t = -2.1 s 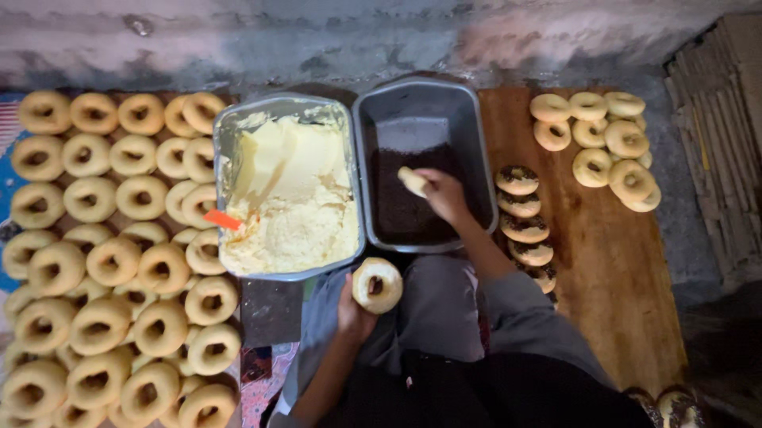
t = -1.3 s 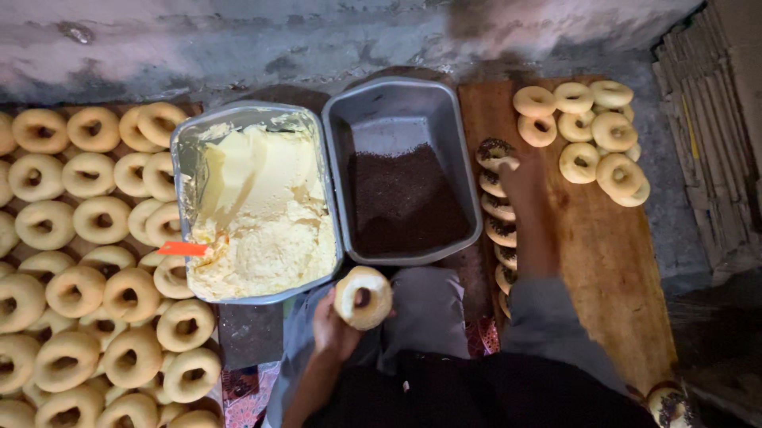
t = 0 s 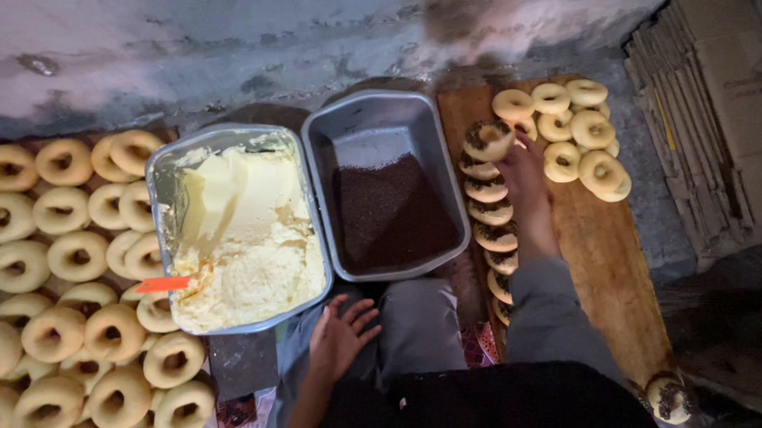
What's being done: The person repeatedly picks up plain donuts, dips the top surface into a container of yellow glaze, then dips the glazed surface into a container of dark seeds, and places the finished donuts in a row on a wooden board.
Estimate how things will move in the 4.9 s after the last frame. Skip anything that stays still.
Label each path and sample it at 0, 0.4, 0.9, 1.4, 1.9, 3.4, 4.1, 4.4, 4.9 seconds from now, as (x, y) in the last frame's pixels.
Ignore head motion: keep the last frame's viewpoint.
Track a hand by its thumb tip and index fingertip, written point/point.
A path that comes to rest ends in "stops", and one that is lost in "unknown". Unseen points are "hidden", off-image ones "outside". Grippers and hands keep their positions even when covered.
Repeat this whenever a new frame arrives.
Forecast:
ring donut with dark topping: (488, 140) (473, 142) stops
ring donut: (513, 105) (513, 105) (516, 105) (371, 326) (247, 369) (267, 317) (371, 204) (369, 209) (486, 124)
ring donut: (522, 128) (472, 183) (410, 253) (345, 325) (269, 352) (271, 314) (337, 305) (346, 308) (345, 319)
left hand: (325, 309)/(344, 297) (326, 303)/(346, 291) (323, 304)/(344, 293) (312, 319)/(343, 291) (202, 396)/(208, 362) (225, 360)/(239, 336) (296, 321)/(319, 300) (309, 316)/(333, 301) (311, 319)/(334, 307)
right hand: (504, 150)/(510, 131) (503, 134)/(514, 122) (509, 124)/(519, 110) (381, 337)/(365, 307) (253, 391)/(247, 363) (259, 363)/(244, 341) (358, 226)/(359, 196) (371, 224)/(362, 204) (500, 127)/(501, 117)

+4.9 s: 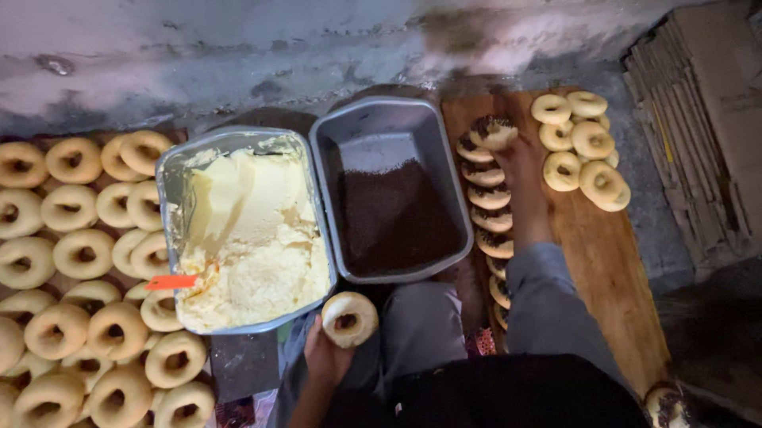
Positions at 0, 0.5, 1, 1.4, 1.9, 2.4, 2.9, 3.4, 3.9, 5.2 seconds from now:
ring donut: (493, 132) (477, 123) stops
ring donut: (349, 320) (355, 315) (388, 229) (374, 218) (482, 199) (478, 95) (467, 105) stops
ring donut: (600, 181) (600, 181) (600, 181) (600, 181) (600, 181) (600, 181) (600, 181) (600, 181) (606, 191) (241, 353)
ring donut: (562, 171) (562, 171) (562, 171) (562, 171) (562, 171) (562, 171) (562, 171) (562, 171) (569, 177) (251, 363)
left hand: (315, 318)/(339, 307) (324, 316)/(350, 303) (339, 310)/(360, 301) (342, 307)/(364, 300) (342, 299)/(364, 291) (341, 293)/(365, 285) (336, 295)/(361, 285) (337, 294)/(361, 287) (336, 296)/(359, 290) (207, 384)/(234, 358)
right hand: (507, 135)/(508, 125) (489, 128)/(496, 131) (398, 222)/(390, 211) (372, 235)/(366, 221) (510, 197)/(504, 184) (489, 91)/(498, 79) (473, 136)/(510, 96) (504, 159)/(545, 126) (550, 203)/(577, 178) (247, 391)/(229, 371)

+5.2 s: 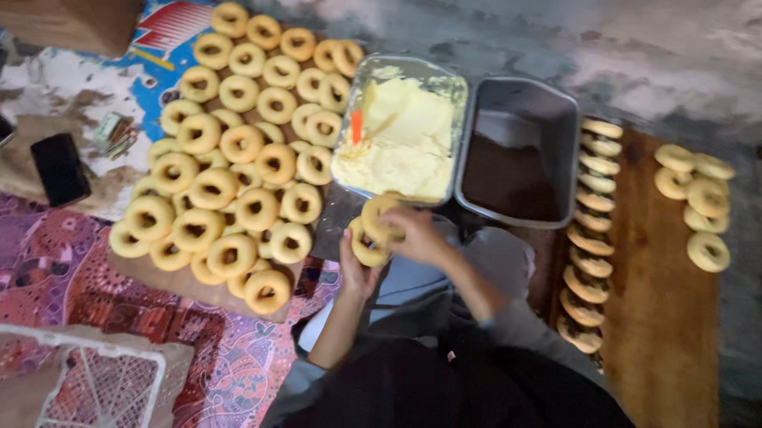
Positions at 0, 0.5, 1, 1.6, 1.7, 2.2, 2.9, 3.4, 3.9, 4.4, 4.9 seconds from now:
ring donut: (383, 219) (395, 150) (344, 211) (382, 177) (362, 208) (422, 192) (504, 176) (509, 194) (673, 393) outside outside
ring donut: (368, 243) (396, 220) (380, 219) (362, 218) (368, 219) (398, 224) (432, 234) (443, 249) (440, 239) (448, 242) (471, 258)
left hand: (346, 233)/(368, 226) (406, 242)/(395, 222) (314, 215)/(337, 201) (340, 223)/(356, 209) (340, 221)/(357, 206) (380, 222)/(399, 210) (413, 225)/(432, 218) (423, 241)/(442, 236) (424, 233)/(443, 229) (433, 236)/(454, 229) (454, 238)/(471, 241)
right hand: (385, 241)/(380, 220) (390, 170)/(390, 150) (362, 227)/(346, 212) (370, 204)/(370, 180) (370, 230)/(357, 209) (412, 221)/(413, 196) (509, 178)/(510, 163) (527, 193)/(522, 182) (690, 425)/(710, 411) outside (502, 246)/(488, 239)

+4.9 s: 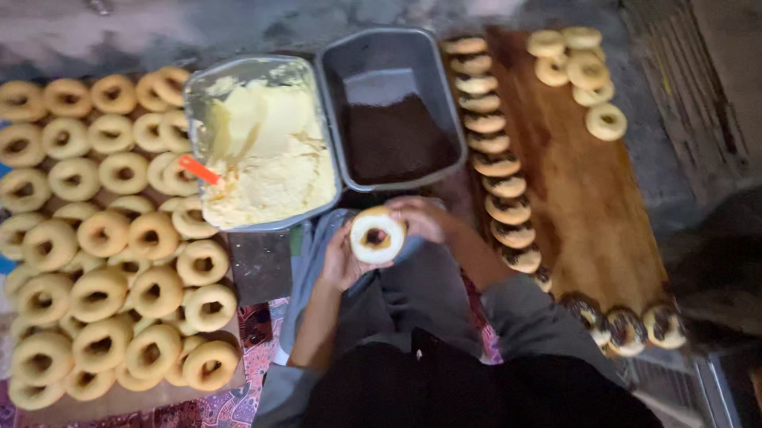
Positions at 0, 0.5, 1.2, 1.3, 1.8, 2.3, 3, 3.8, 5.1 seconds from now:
ring donut: (377, 235) (372, 146) (582, 254) (586, 270) (578, 291) stops
ring donut: (587, 70) (587, 70) (587, 70) (587, 70) (587, 70) (587, 70) (587, 70) (575, 80) hidden
left hand: (349, 227)/(368, 221) (317, 225)/(335, 215) (321, 223)/(338, 212) (320, 222)/(337, 212) (320, 225)/(337, 215) (320, 221)/(337, 213) (317, 215)/(336, 203) (312, 212)/(337, 201) (309, 215)/(338, 205)
right hand: (398, 211)/(386, 209) (375, 161)/(367, 148) (606, 272)/(610, 258) (608, 281)/(617, 269) (593, 305)/(613, 284) (566, 309)/(605, 266) (564, 96)/(605, 56) (568, 106)/(591, 72) (558, 35)/(586, 16)

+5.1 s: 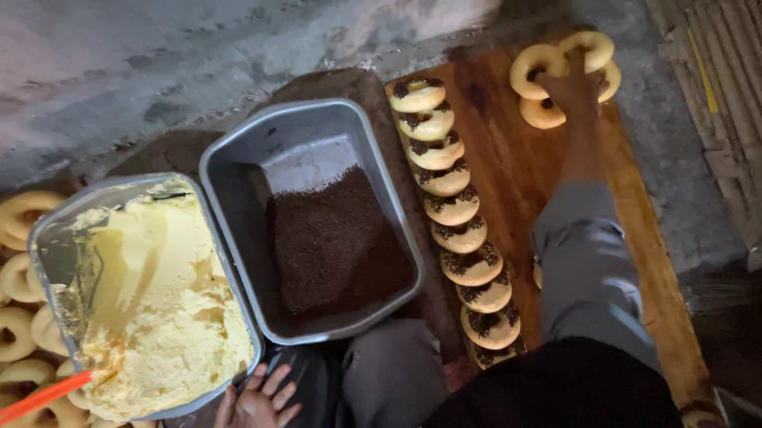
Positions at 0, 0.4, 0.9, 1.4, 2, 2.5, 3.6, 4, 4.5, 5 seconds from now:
ring donut: hidden (560, 272) (560, 272) (562, 279) (253, 427) (130, 387) outside outside outside outside
ring donut: hidden hidden (577, 334) (445, 368) (248, 418) outside outside outside outside outside
bunch of four plain donuts: (564, 77) (539, 193) (529, 200) stops
left hand: (228, 386)/(263, 367) (234, 384)/(268, 364) (228, 398)/(260, 379) (237, 419)/(259, 396) outside/(232, 420) outside outside outside outside outside
right hand: (538, 76)/(575, 45) (522, 203)/(550, 170) (579, 346)/(600, 328) (552, 277)/(605, 277) outside (129, 426)/(100, 419) outside outside outside outside

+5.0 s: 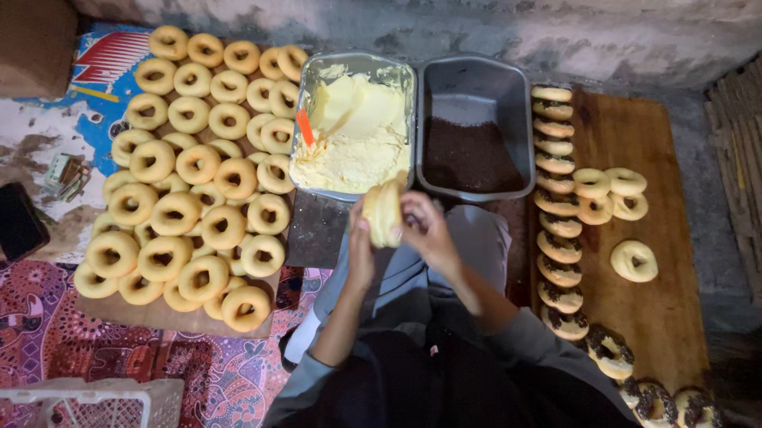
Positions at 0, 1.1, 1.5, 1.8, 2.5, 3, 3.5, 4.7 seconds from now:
ring donut: (389, 213) (460, 158) (592, 248) (641, 316) (619, 320) stops
ring donut: (375, 218) (411, 240) (406, 233) (407, 227) (408, 229) (408, 229) (407, 235) (465, 168)
left hand: (358, 219)/(373, 198) (382, 229)/(407, 225) (378, 223)/(404, 217) (379, 216)/(405, 213) (379, 218)/(406, 214) (380, 218)/(406, 215) (382, 223)/(408, 220) (427, 218)/(410, 201)
right hand: (399, 223)/(403, 195) (466, 161)/(463, 148) (622, 267)/(618, 252) (663, 334)/(674, 325) (630, 350)/(670, 335) (608, 350)/(669, 329) (599, 332)/(655, 302) (473, 166)/(470, 157)

